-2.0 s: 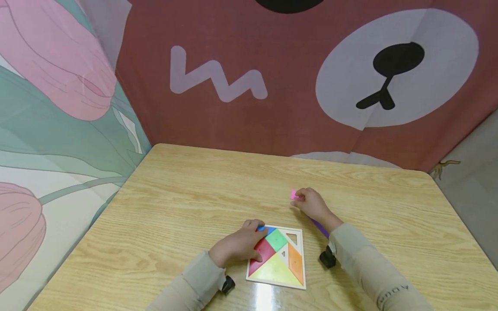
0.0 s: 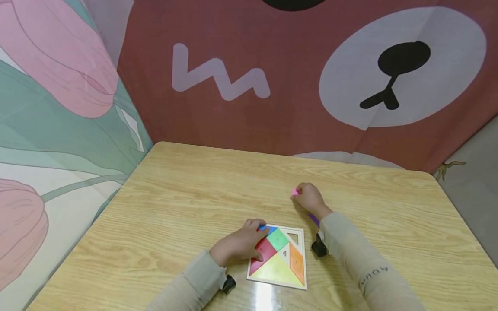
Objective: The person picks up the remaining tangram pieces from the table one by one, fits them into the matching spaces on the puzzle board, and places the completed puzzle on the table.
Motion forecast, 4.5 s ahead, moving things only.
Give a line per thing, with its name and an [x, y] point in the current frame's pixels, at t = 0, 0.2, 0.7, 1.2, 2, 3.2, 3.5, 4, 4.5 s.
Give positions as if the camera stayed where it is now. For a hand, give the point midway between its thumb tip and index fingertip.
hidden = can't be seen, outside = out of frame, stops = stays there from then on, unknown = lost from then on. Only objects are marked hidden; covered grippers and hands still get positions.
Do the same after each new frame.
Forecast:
small pink triangle tangram piece: [295, 193] [295, 193] [295, 195] [297, 196] [297, 200] [298, 205] [296, 206] [293, 210] [292, 213]
right hand: [296, 196] [296, 196] [298, 198] [301, 198] [300, 195] [302, 199] [301, 201] [298, 204] [297, 208]

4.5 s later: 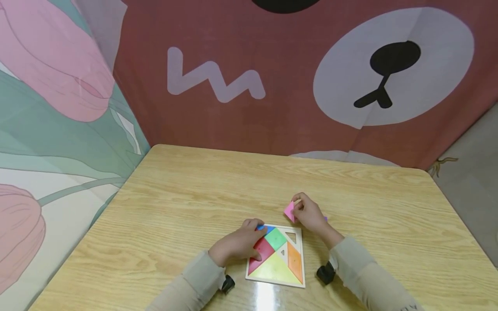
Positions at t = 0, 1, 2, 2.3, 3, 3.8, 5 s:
small pink triangle tangram piece: [289, 212] [288, 218] [285, 225] [285, 226] [284, 231] [283, 235] [282, 241]
right hand: [295, 207] [293, 214] [291, 220] [291, 222] [289, 226] [287, 231] [287, 236]

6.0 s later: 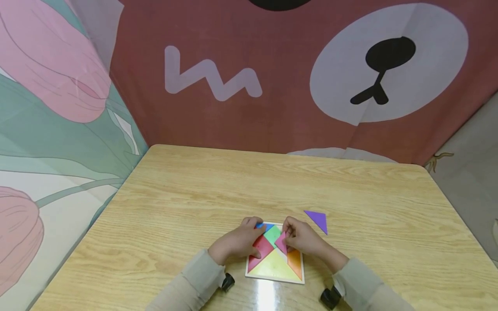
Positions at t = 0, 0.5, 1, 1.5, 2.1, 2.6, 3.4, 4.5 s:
right hand: [286, 239] [284, 244] [284, 246] [285, 246] [285, 243] [285, 246] [288, 248] [295, 236]

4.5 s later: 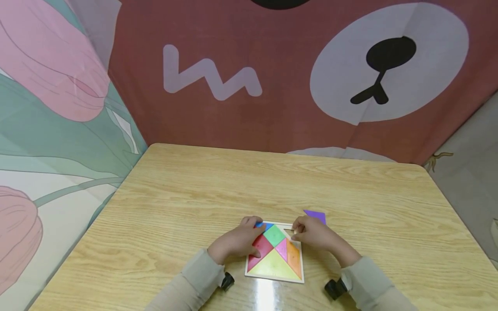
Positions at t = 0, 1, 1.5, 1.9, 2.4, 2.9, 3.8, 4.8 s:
right hand: [295, 235] [303, 223] [308, 220] [312, 219] [316, 217] [321, 217] stops

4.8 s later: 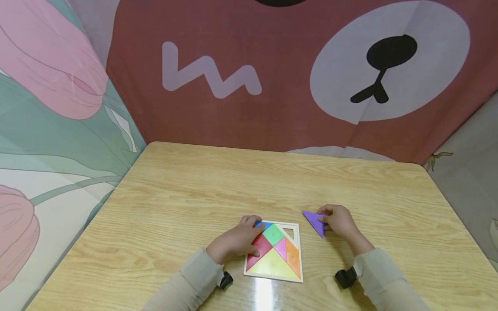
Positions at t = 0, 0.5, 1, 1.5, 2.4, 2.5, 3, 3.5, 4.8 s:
purple triangle tangram piece: [316, 221] [312, 223] [307, 225] [303, 224] [296, 224] [295, 225] [292, 229] [291, 231] [289, 231]
right hand: [320, 217] [316, 218] [312, 220] [308, 220] [301, 221] [301, 222] [298, 224] [296, 227] [293, 228]

